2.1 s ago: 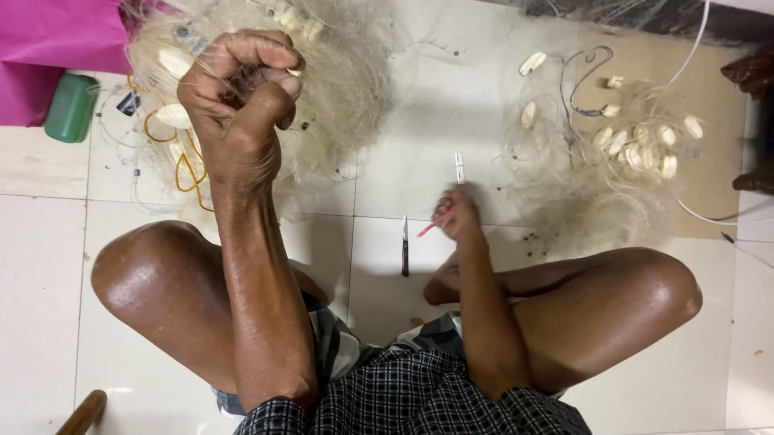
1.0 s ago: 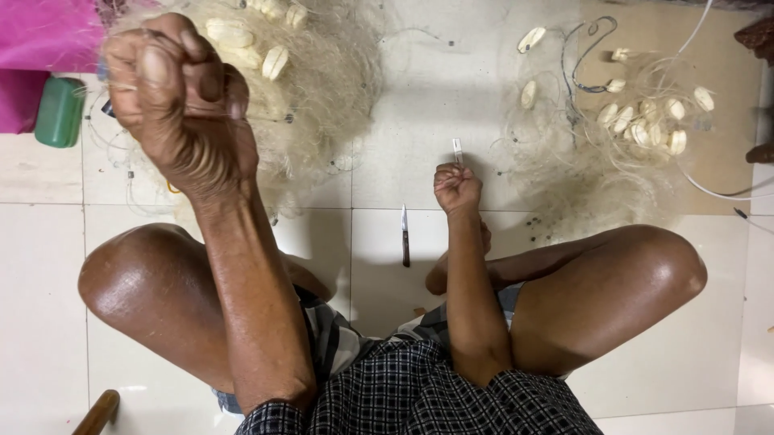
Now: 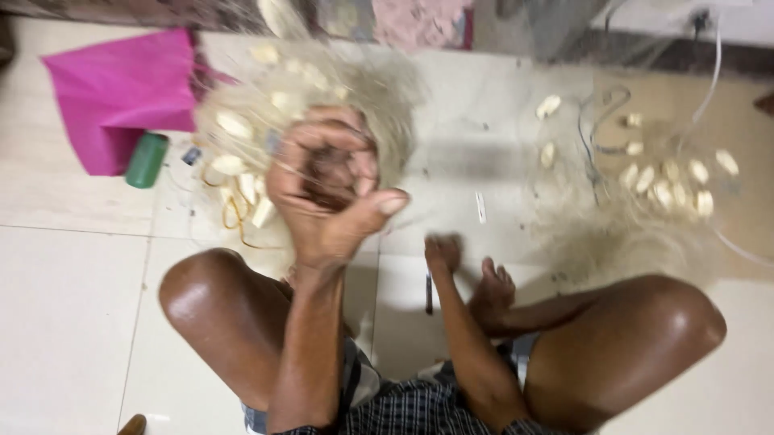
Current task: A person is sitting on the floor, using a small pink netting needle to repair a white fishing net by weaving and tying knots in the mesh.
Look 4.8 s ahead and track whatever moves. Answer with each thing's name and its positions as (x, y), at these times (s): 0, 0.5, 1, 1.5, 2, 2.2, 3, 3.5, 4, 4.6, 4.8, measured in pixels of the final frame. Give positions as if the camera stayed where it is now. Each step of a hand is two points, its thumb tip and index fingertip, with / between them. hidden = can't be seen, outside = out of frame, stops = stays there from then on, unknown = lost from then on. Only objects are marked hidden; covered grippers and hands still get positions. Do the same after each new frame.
small knife with dark handle: (428, 290) (437, 298) (413, 261) hidden hidden hidden (189, 230) (246, 209) (285, 196) (337, 178) (397, 222)
white fishing net with floats: (317, 127) (263, 148) (199, 175) (175, 186) (184, 186) (193, 184) (197, 180) (197, 181) (198, 180) (210, 173) (210, 171)
left hand: (396, 187)/(353, 144) (399, 177)/(350, 139) (382, 189)/(307, 118) (370, 193)/(269, 105) (371, 198)/(289, 111) (345, 178)/(284, 113) (339, 173)/(291, 118) (342, 173)/(296, 117) (341, 175)/(298, 119) (348, 175)/(312, 120) (343, 168)/(303, 116)
right hand: (431, 235)/(444, 241) (440, 273)/(449, 273) (477, 189)/(469, 181) (366, 161)/(380, 144) (355, 150)/(370, 164) (360, 150)/(374, 176) (364, 156)/(383, 194) (365, 159)/(387, 200) (365, 162)/(389, 202) (370, 156)/(403, 204) (367, 173)/(402, 214)

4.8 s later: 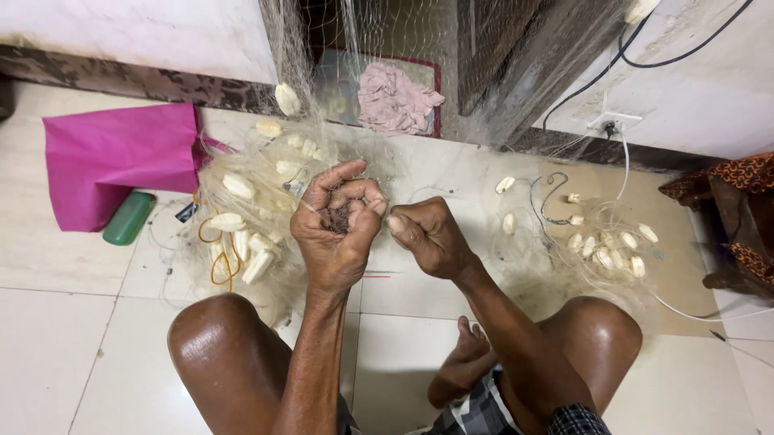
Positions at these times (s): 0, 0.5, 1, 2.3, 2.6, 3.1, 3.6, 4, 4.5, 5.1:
small knife with dark handle: (407, 255) (420, 308) (406, 342) stops
white fishing net with floats: (281, 199) (301, 195) (284, 192) (324, 196) (333, 190) (343, 192) (346, 191) (338, 193) (327, 196) (334, 197)
left hand: (383, 204)/(359, 167) (281, 170)/(295, 160) (311, 176)/(326, 167) (282, 177)/(296, 171) (287, 176)/(299, 174) (282, 176)/(292, 174) (322, 193)/(316, 193) (313, 187)/(307, 188) (289, 181)/(297, 185) (302, 183)/(313, 189)
right hand: (396, 212)/(416, 247) (421, 282)/(414, 289) (406, 264)/(411, 262) (514, 174)/(518, 180) (506, 181)/(509, 187) (500, 194)/(501, 201) (505, 197)/(507, 204) (502, 201)/(504, 207) (493, 204)/(495, 209) (459, 218)/(460, 222)

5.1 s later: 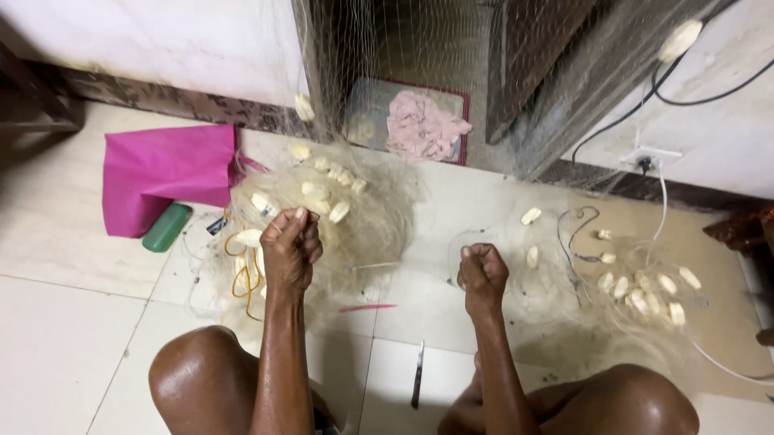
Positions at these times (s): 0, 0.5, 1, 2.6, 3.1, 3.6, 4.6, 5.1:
white fishing net with floats: (333, 224) (339, 221) (355, 214) (352, 221) (361, 219) (355, 220) (347, 223) (342, 226)
left hand: (299, 210)/(311, 216) (297, 210)/(314, 214) (307, 219)/(315, 219) (326, 218)/(332, 218) (327, 220)/(333, 219) (328, 220)/(335, 220) (262, 224)/(290, 218) (286, 234)/(308, 230)
right hand: (466, 249)/(467, 253) (453, 256)/(452, 260) (503, 255)/(518, 240) unknown

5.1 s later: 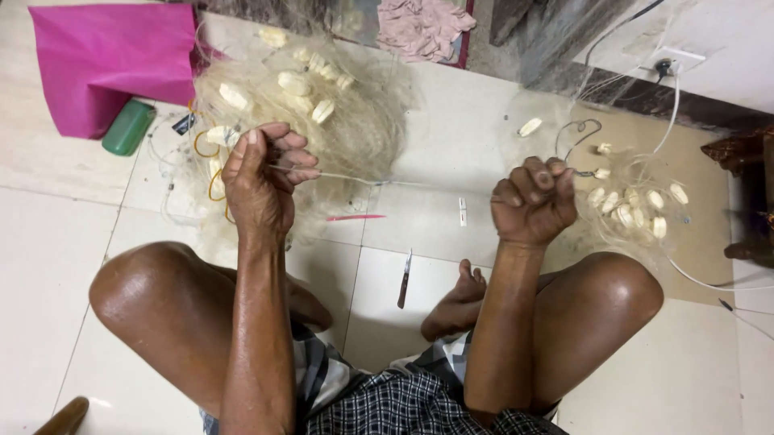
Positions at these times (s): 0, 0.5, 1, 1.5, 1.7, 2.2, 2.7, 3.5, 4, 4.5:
white fishing net with floats: (317, 127) (312, 149) (306, 183) (284, 189) (292, 183) (306, 172) (310, 155) (299, 113) (307, 91) (320, 83)
left hand: (251, 133)/(278, 130) (204, 173)/(241, 158) (69, 205)/(80, 158) (99, 199)/(77, 126) (123, 198)/(112, 123) (205, 217)/(215, 155) (265, 223)/(294, 169) (291, 178)/(298, 142) (239, 161)/(248, 158) (202, 137)/(213, 130)
right hand: (572, 175)/(564, 172) (639, 188)/(628, 186) (646, 166)/(637, 160) (685, 152)/(684, 143) (693, 153)/(690, 149) (707, 166)/(702, 163) (709, 168)/(700, 171) (680, 174)/(673, 172) (611, 167)/(611, 166) (613, 179)/(607, 163)

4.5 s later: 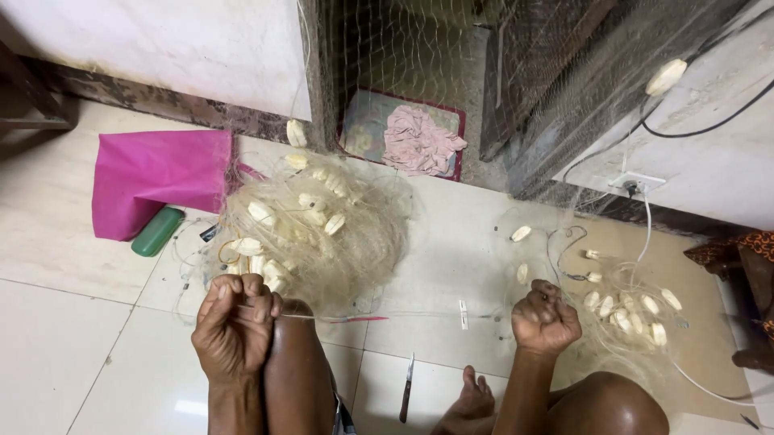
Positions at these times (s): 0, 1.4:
left hand: (226, 291)/(235, 286) (203, 242)/(215, 241)
right hand: (563, 303)/(555, 290) (552, 289)/(546, 289)

